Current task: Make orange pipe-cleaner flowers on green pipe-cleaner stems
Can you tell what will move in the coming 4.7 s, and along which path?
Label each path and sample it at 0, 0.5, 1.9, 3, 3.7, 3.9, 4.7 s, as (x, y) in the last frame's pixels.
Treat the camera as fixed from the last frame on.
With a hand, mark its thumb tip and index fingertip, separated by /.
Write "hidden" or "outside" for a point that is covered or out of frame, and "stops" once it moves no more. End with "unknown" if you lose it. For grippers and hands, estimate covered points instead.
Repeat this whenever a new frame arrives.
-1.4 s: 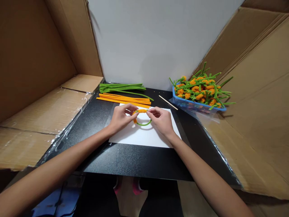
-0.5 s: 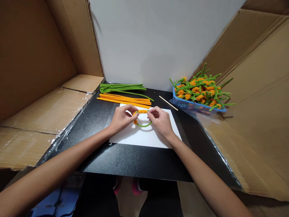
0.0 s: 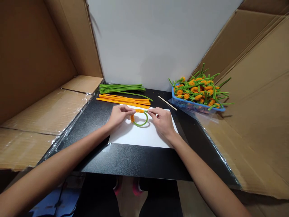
orange pipe-cleaner flower with green stem: (139, 112) (145, 105) (140, 114) (142, 119) (143, 118) (142, 118) (143, 114)
left hand: (137, 111)/(132, 112) (116, 95)/(115, 97) (134, 112)/(132, 118) (141, 117)/(140, 116) (143, 116)/(140, 117) (142, 116)/(140, 117) (144, 118)/(142, 118)
right hand: (149, 112)/(146, 112) (156, 110)/(153, 112) (151, 114)/(145, 115) (143, 116)/(143, 116) (142, 114)/(145, 115) (142, 113)/(145, 114) (144, 111)/(147, 114)

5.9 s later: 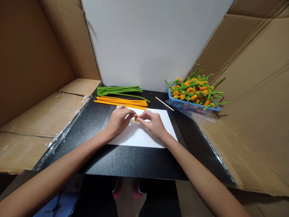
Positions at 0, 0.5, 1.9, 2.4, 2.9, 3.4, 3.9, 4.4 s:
orange pipe-cleaner flower with green stem: (136, 119) (137, 117) (138, 117) (139, 116) (140, 116) (142, 117) (141, 119) (140, 116)
right hand: (136, 119)/(138, 120) (138, 117)/(136, 116) (139, 119)/(138, 115) (140, 116)/(138, 114) (137, 119)/(139, 116) (140, 119)/(137, 115) (140, 120)/(137, 118) (142, 116)/(138, 116)

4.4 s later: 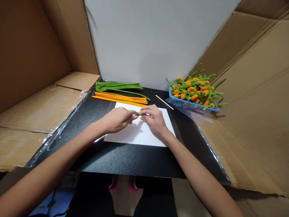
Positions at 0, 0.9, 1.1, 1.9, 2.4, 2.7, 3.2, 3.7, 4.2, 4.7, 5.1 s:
left hand: (135, 115)/(139, 116) (143, 117)/(141, 110) (142, 117)/(139, 110) (141, 115)/(138, 110) (141, 115)/(138, 111) (141, 115)/(138, 112) (140, 114)/(138, 110) (141, 115)/(139, 108) (141, 115)/(138, 110) (139, 115)/(136, 111) (139, 113)/(134, 109)
right hand: (142, 114)/(139, 114) (142, 111)/(142, 109) (142, 111)/(142, 110) (141, 113)/(138, 114) (139, 112)/(139, 112) (141, 111)/(141, 110) (140, 113)/(137, 113) (139, 113)/(142, 110) (140, 113)/(140, 113) (139, 116)/(137, 117) (138, 115)/(136, 115)

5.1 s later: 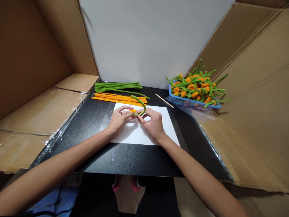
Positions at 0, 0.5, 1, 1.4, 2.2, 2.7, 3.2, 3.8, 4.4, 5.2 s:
left hand: (138, 113)/(133, 109) (138, 113)/(134, 108) (138, 114)/(136, 109) (138, 113)/(135, 108) (139, 115)/(137, 112) (141, 119)/(138, 117) (141, 115)/(136, 114) (138, 114)/(134, 111) (137, 112)/(137, 108) (137, 112)/(135, 108)
right hand: (137, 115)/(135, 115) (137, 112)/(139, 107) (140, 111)/(137, 109) (138, 114)/(133, 110) (139, 114)/(138, 116) (139, 115)/(140, 118) (139, 114)/(140, 115) (138, 113)/(140, 112) (140, 114)/(137, 113) (140, 111)/(140, 110)

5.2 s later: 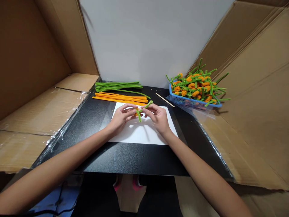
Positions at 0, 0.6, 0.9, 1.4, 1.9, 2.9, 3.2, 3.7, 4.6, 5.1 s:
orange pipe-cleaner flower with green stem: (138, 113) (139, 115) (137, 113) (137, 114) (137, 114) (137, 110) (138, 112) (139, 112) (132, 112) (139, 115)
left hand: (138, 111)/(137, 108) (140, 112)/(137, 107) (139, 111)/(135, 108) (139, 112)/(135, 109) (140, 112)/(135, 109) (138, 114)/(134, 116) (139, 116)/(136, 121) (139, 117)/(137, 122) (137, 113)/(134, 109) (139, 109)/(139, 111)
right hand: (142, 110)/(142, 109) (140, 112)/(135, 110) (139, 112)/(136, 110) (140, 113)/(136, 112) (142, 112)/(137, 114) (139, 111)/(140, 116) (139, 113)/(141, 117) (140, 112)/(141, 117) (138, 114)/(138, 112) (144, 111)/(141, 112)

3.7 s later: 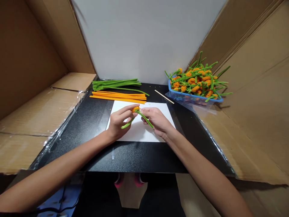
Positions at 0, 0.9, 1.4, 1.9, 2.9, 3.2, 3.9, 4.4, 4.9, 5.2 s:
orange pipe-cleaner flower with green stem: (136, 110) (129, 109) (136, 112) (133, 108) (140, 115) (138, 114) (134, 110) stops
left hand: (136, 115)/(134, 119) (134, 111)/(131, 106) (136, 107)/(137, 108) (133, 106)/(131, 104) (141, 116)/(140, 113) (140, 116)/(138, 108) (137, 111)/(135, 110) (138, 112)/(137, 109) (138, 113)/(134, 112) (137, 112)/(133, 112)
right hand: (137, 110)/(138, 114) (135, 112)/(135, 110) (142, 108)/(138, 110) (140, 107)/(140, 106) (140, 112)/(137, 116) (140, 110)/(139, 111) (138, 109)/(137, 110) (138, 107)/(141, 106) (138, 109)/(139, 105) (137, 110)/(134, 109)

